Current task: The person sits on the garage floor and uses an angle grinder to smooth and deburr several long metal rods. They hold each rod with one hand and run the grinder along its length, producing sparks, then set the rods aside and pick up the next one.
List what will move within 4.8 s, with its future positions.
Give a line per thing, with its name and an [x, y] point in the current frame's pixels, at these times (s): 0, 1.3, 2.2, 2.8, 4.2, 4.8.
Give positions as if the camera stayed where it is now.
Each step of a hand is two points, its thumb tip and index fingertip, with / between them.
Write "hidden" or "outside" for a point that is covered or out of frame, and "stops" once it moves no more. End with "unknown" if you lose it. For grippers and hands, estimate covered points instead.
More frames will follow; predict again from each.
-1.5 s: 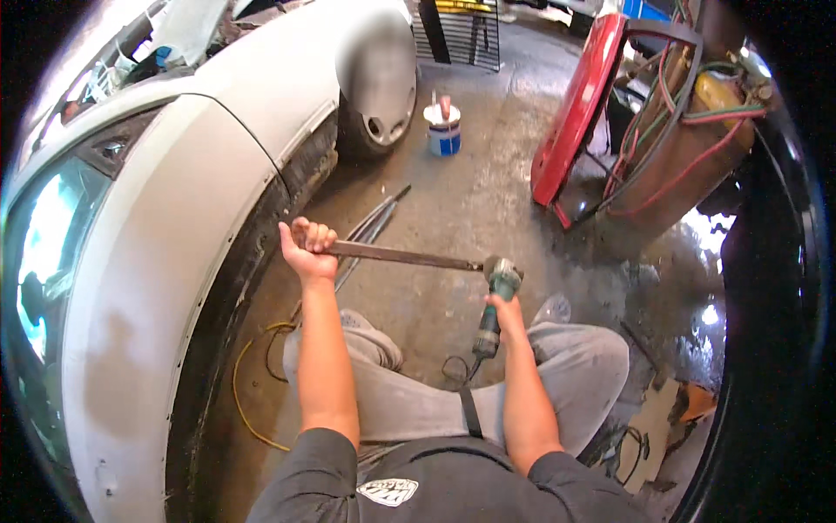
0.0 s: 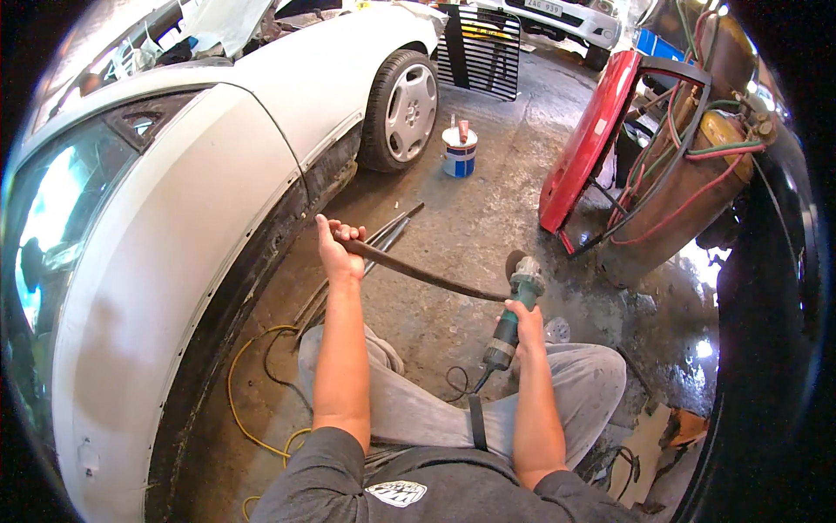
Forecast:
green angle grinder: [515, 311] [567, 259] [569, 263] [519, 256] [556, 267] [552, 267]
long rusty metal rod: [425, 276] [453, 281] [455, 281] [472, 291] [448, 284] [449, 281]
left hand: [317, 216]/[336, 224] [372, 226]/[390, 225] [368, 225]/[387, 223] [462, 298]/[474, 256] [386, 231]/[391, 232] [390, 229]/[395, 228]
right hand: [511, 299]/[518, 300] [581, 245]/[562, 237] [580, 248]/[564, 242] [504, 262]/[520, 244] [571, 248]/[553, 251] [566, 247]/[547, 252]

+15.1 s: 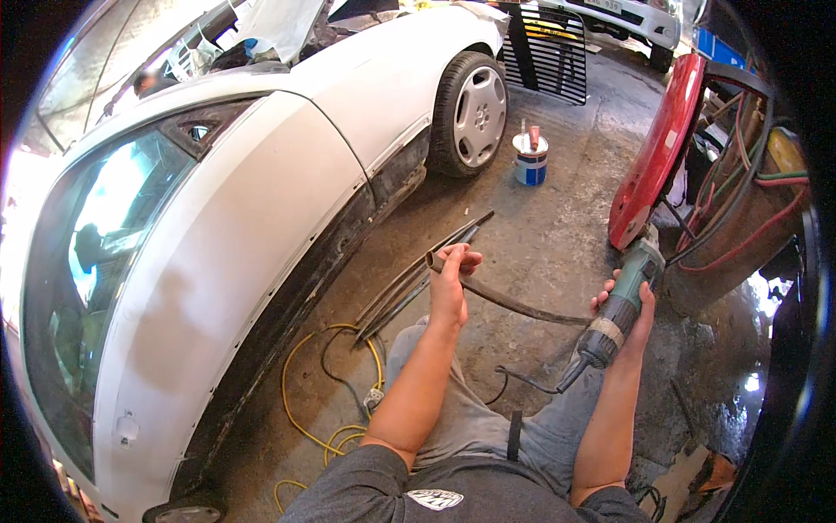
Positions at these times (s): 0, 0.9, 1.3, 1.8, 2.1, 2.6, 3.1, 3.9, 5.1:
green angle grinder: [623, 298] [587, 287] [531, 287] [520, 281] [522, 278] [527, 276] [529, 280] [534, 282] [535, 284]
long rusty metal rod: [512, 305] [527, 310] [502, 299] [492, 297] [491, 293] [486, 286] [488, 287] [500, 284] [501, 283]
left hand: [456, 246]/[463, 246] [511, 288]/[516, 263] [513, 286]/[513, 269] [502, 280]/[503, 274] [505, 279]/[506, 271] [511, 282]/[512, 274] [514, 284]/[513, 270] [533, 287]/[527, 270] [533, 287]/[530, 270]
right hand: [648, 282]/[620, 272] [581, 292]/[576, 277] [514, 308]/[529, 273] [504, 305]/[519, 270] [506, 304]/[521, 266] [510, 303]/[526, 267] [514, 302]/[527, 269] [533, 298]/[537, 266] [534, 298]/[538, 270]

